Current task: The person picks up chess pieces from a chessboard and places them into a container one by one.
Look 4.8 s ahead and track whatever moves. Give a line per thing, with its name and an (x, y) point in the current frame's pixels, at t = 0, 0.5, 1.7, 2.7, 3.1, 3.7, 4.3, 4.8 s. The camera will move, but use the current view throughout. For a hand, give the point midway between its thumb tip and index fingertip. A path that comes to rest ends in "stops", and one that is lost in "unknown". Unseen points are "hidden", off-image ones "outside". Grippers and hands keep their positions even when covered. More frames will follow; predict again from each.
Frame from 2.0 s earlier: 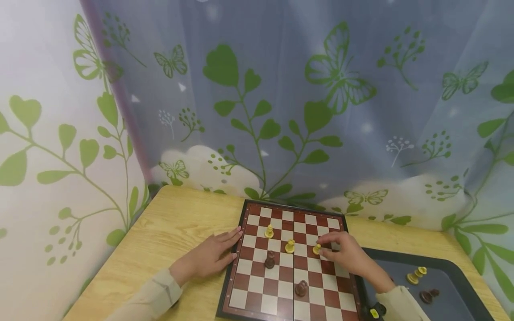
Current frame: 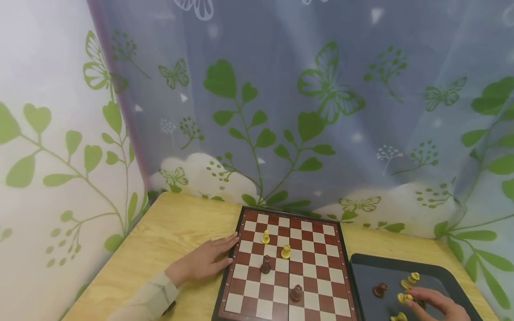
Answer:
yellow chess pawn: (404, 298) (421, 300) (413, 297) (420, 316) outside stops
dark brown chess pawn: (296, 293) (296, 293) (296, 293) (296, 293) (296, 293) (296, 294) (296, 290) (315, 282)
right hand: (397, 284) (414, 284) (407, 287) (352, 276) (305, 271) (291, 284) (291, 279) (309, 273)

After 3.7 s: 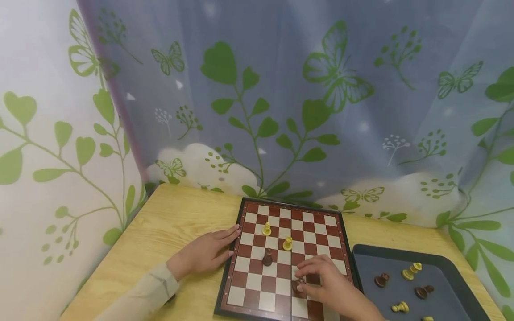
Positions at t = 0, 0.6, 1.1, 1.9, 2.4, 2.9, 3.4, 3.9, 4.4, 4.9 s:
dark brown chess pawn: (298, 286) (298, 283) (317, 275) (343, 278) (361, 280) (377, 285) (387, 286) (401, 282) stops
right hand: (293, 278) (293, 273) (311, 266) (339, 268) (355, 268) (368, 273) (380, 274) (394, 270) stops

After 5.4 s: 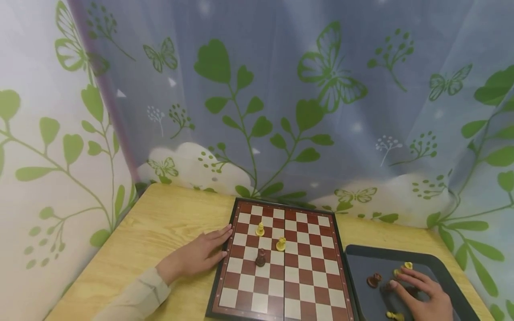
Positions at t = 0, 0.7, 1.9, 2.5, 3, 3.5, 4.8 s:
tall yellow chess piece: (281, 243) (281, 243) (281, 243) (281, 245) (281, 245) (283, 240) (353, 270)
right hand: (386, 270) (373, 268) (285, 235) (278, 237) (278, 238) (281, 235) (346, 259)

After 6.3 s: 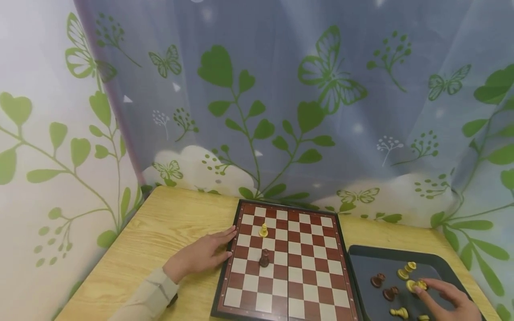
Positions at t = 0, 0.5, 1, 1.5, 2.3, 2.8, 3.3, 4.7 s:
tall yellow chess piece: (416, 285) (413, 286) (411, 287) (411, 288) (420, 309) stops
right hand: (411, 276) (407, 275) (407, 276) (407, 275) (398, 270) (351, 252) (301, 251) (262, 251)

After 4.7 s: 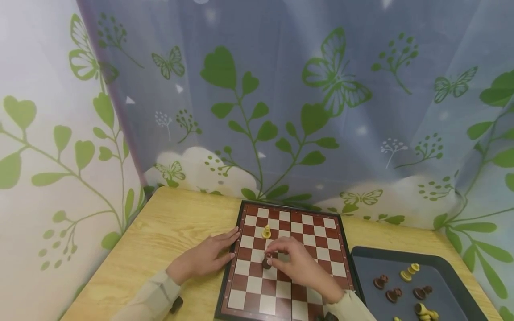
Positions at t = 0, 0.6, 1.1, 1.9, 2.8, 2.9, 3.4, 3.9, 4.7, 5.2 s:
dark brown chess piece: (267, 261) (268, 256) (284, 255) (335, 258) (407, 266) (409, 267) (411, 274) (410, 281) (406, 279) (404, 279)
right hand: (265, 253) (266, 246) (282, 247) (331, 246) (401, 253) (404, 253) (406, 259) (405, 266) stops

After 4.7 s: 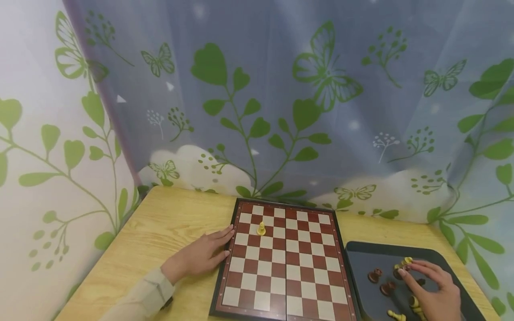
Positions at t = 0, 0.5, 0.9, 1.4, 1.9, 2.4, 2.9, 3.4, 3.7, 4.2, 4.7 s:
yellow chess pawn: (261, 229) (261, 229) (261, 229) (261, 229) (261, 229) (261, 229) (261, 229) (261, 229) (260, 230) (260, 228) (278, 236)
right hand: (397, 260) (395, 260) (391, 261) (395, 260) (394, 258) (332, 243) (281, 225) (259, 225) (258, 225) (260, 223) (276, 230)

